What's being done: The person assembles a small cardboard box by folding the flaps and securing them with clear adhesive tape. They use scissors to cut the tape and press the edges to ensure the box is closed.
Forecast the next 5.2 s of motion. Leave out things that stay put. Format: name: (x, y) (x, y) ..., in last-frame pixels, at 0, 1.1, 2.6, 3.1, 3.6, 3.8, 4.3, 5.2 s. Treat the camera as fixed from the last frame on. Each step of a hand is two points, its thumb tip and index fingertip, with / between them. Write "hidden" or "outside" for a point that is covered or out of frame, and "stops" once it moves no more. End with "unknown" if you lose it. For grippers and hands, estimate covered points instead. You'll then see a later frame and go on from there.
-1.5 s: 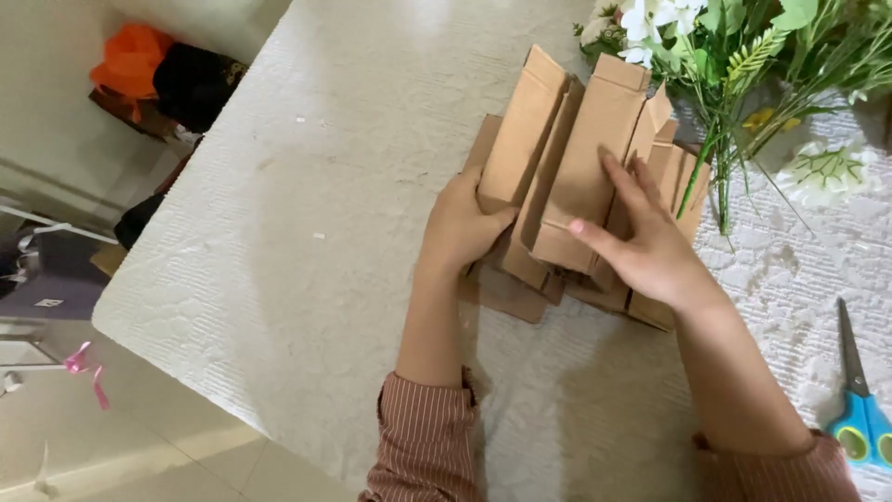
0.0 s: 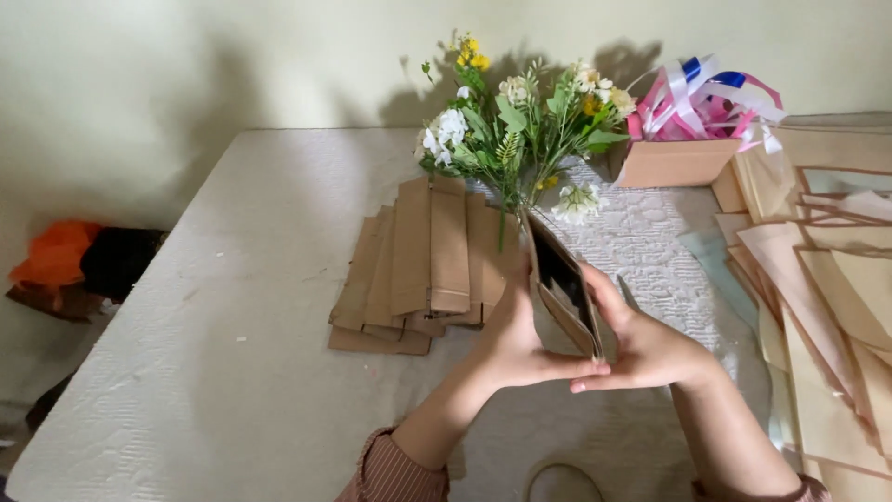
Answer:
small brown cardboard box: (562, 290) (603, 320) (620, 330) (621, 347) (615, 357) (613, 355) (639, 302) (565, 254)
left hand: (599, 382)/(564, 258) (572, 400)/(570, 252) (620, 353)/(599, 346) (617, 389)/(616, 381) (613, 376)/(611, 366) (615, 366)/(610, 355) (609, 388)/(572, 237) (511, 229)/(538, 222)
right hand: (581, 388)/(574, 262) (621, 353)/(619, 243) (644, 388)/(654, 357) (666, 410)/(663, 407) (650, 378)/(649, 375) (653, 373)/(646, 365) (689, 372)/(685, 356) (673, 309)/(648, 232)

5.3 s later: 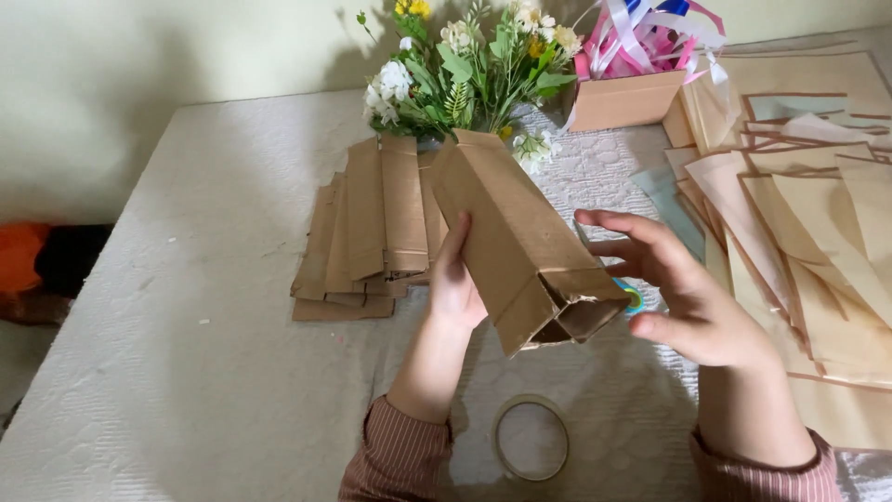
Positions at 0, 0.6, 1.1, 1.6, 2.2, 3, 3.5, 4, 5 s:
small brown cardboard box: (519, 240) (524, 243) (586, 317) (590, 355) (573, 360) (594, 371) (577, 314) (563, 285) (559, 304)
left hand: (465, 214)/(503, 206) (475, 216)/(524, 212) (518, 255)/(490, 203) (557, 311)/(562, 307) (550, 316)/(555, 311) (563, 346)/(567, 318) (594, 373)/(584, 273) (584, 328)/(537, 249) (553, 309)/(551, 305)
right hand: (626, 319)/(603, 227) (599, 290)/(590, 273) (628, 315)/(612, 289) (585, 329)/(575, 307) (578, 328)/(565, 321) (611, 340)/(601, 321) (594, 279)/(595, 255) (639, 279)/(619, 243) (577, 325)/(573, 308)

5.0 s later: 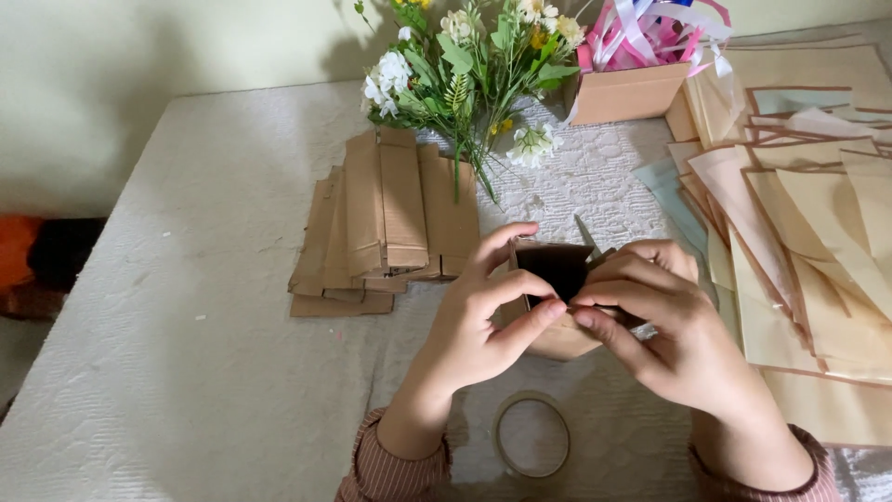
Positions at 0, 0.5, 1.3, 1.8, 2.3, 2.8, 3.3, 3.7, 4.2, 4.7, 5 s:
small brown cardboard box: (562, 300) (557, 314) (566, 301) (569, 298) (560, 307) (565, 311) (561, 304) (566, 308) (562, 322) stops
left hand: (555, 305)/(554, 301) (551, 319)/(524, 333) (538, 315)/(546, 276) (539, 328)/(527, 337) (552, 345)/(530, 325) (555, 361)/(535, 255) (526, 289)/(520, 239) (526, 365)/(539, 275) (541, 331)/(545, 255) (538, 314)/(544, 249) (534, 299)/(543, 251)
right hand: (580, 321)/(575, 303) (572, 348)/(570, 334) (596, 359)/(582, 268) (602, 357)/(587, 255) (622, 313)/(585, 276) (627, 327)/(594, 277) (610, 359)/(605, 302) (614, 370)/(596, 314) (614, 366)/(592, 335) (614, 359)/(563, 306) (614, 366)/(565, 307)

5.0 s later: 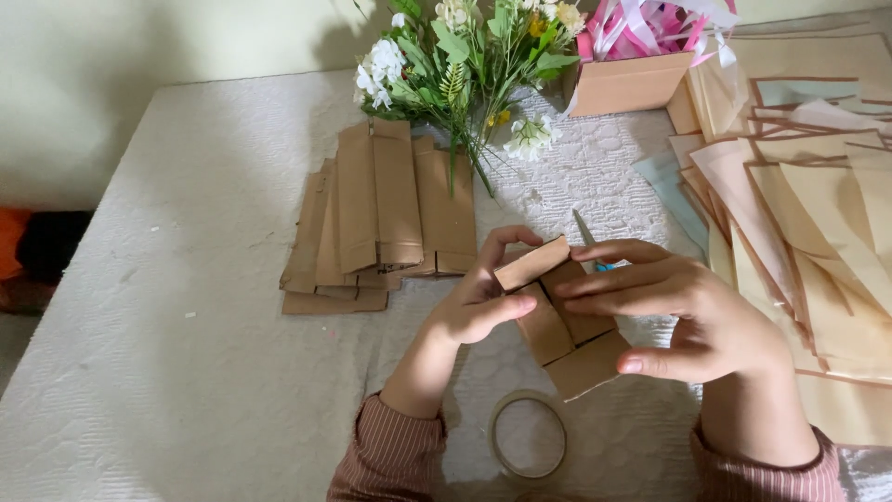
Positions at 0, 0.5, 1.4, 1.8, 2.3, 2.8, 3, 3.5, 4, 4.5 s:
small brown cardboard box: (562, 317) (561, 294) (577, 332) (568, 313) (565, 316) (571, 279) (573, 275) (580, 283) (574, 280) (571, 286)
left hand: (533, 296)/(542, 247) (552, 299)/(522, 228) (566, 383)/(574, 281) (559, 359)/(568, 266) (559, 357)/(574, 278) (552, 307)/(544, 241) (554, 298)/(563, 252) (561, 319)/(570, 248) (554, 291)/(561, 255) (567, 337)/(562, 259)
right hand: (616, 368)/(564, 306) (606, 344)/(567, 283) (610, 353)/(586, 294) (602, 347)/(577, 287) (601, 355)/(573, 295) (609, 319)/(592, 249) (611, 312)/(595, 244) (614, 328)/(597, 250) (608, 324)/(589, 255) (606, 330)/(586, 257)

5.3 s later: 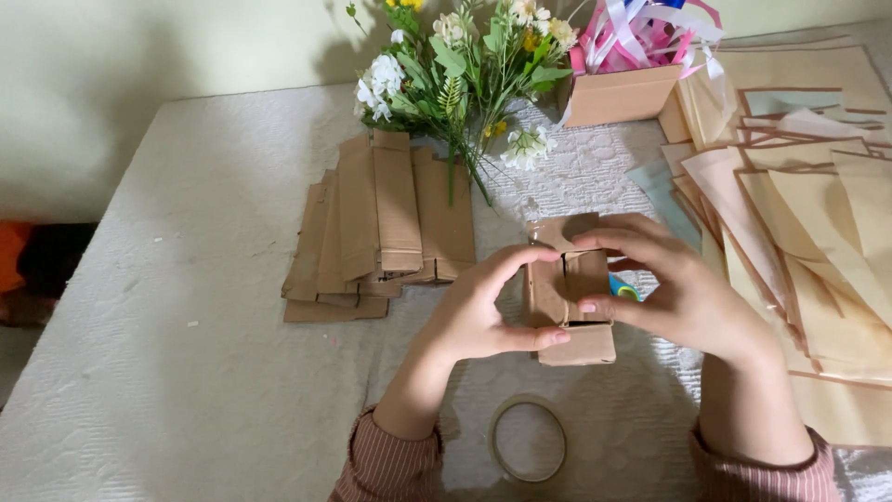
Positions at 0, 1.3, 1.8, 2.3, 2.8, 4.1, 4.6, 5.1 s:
small brown cardboard box: (567, 289) (578, 291) (575, 288) (570, 294) (579, 292) (584, 318) (587, 321) (560, 288)
left hand: (563, 337)/(555, 256) (584, 316)/(548, 275) (572, 311)/(548, 266) (564, 305)/(543, 285) (606, 330)/(558, 315) (610, 354)/(583, 304) (615, 364)/(579, 292) (588, 330)/(565, 282)
right hand: (587, 318)/(572, 247) (616, 354)/(588, 245) (611, 356)/(577, 259) (601, 305)/(576, 269) (589, 265)/(571, 243) (588, 273)/(581, 282) (593, 280)/(585, 280) (614, 225)/(585, 226)

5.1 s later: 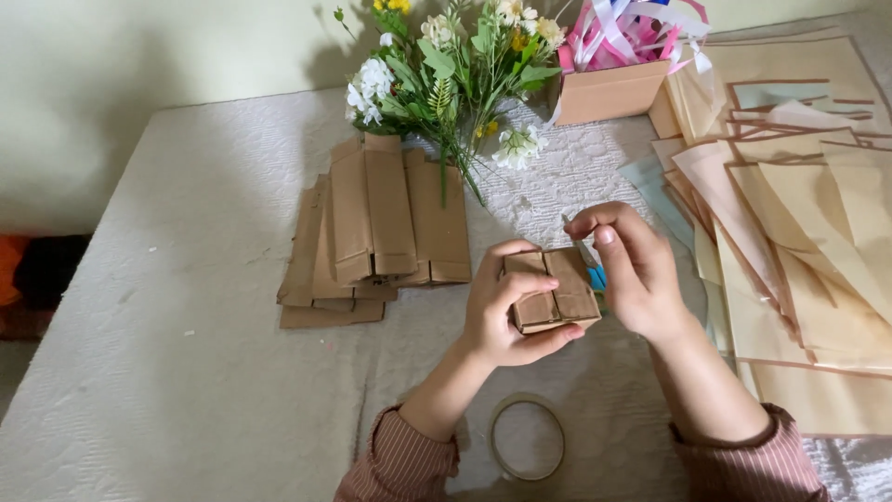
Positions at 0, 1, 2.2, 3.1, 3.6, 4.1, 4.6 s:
roll of clear adhesive tape: (527, 438) (527, 438) (527, 438) (527, 438) (524, 437) (556, 438) (528, 367)
left hand: (580, 330)/(555, 283) (570, 323)/(540, 272) (570, 318)/(538, 259) (514, 358)/(479, 306) (528, 433)/(522, 380) (525, 405)/(530, 386) (474, 326)/(474, 318)
right hand: (602, 224)/(575, 226) (573, 333)/(547, 256) (571, 328)/(544, 251) (589, 346)/(563, 248) (599, 353)/(579, 241) (597, 361)/(578, 246) (628, 426)/(590, 355)

